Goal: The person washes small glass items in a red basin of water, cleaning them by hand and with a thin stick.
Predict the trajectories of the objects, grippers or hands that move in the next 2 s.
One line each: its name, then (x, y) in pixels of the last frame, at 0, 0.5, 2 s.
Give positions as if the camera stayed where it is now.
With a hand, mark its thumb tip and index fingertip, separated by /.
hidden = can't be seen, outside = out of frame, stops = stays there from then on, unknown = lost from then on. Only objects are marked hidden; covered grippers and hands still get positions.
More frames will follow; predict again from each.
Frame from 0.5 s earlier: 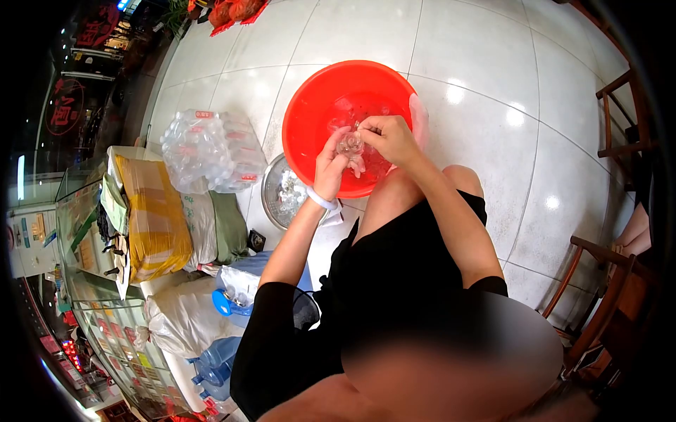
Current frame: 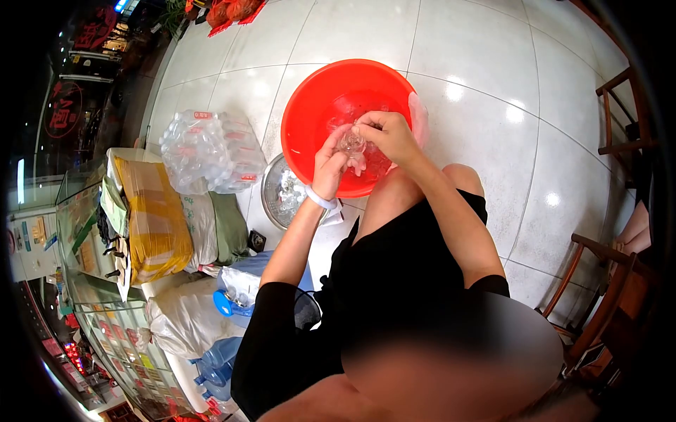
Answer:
left hand: (346, 156)/(353, 126) (353, 155)/(355, 122) (335, 137)/(362, 132)

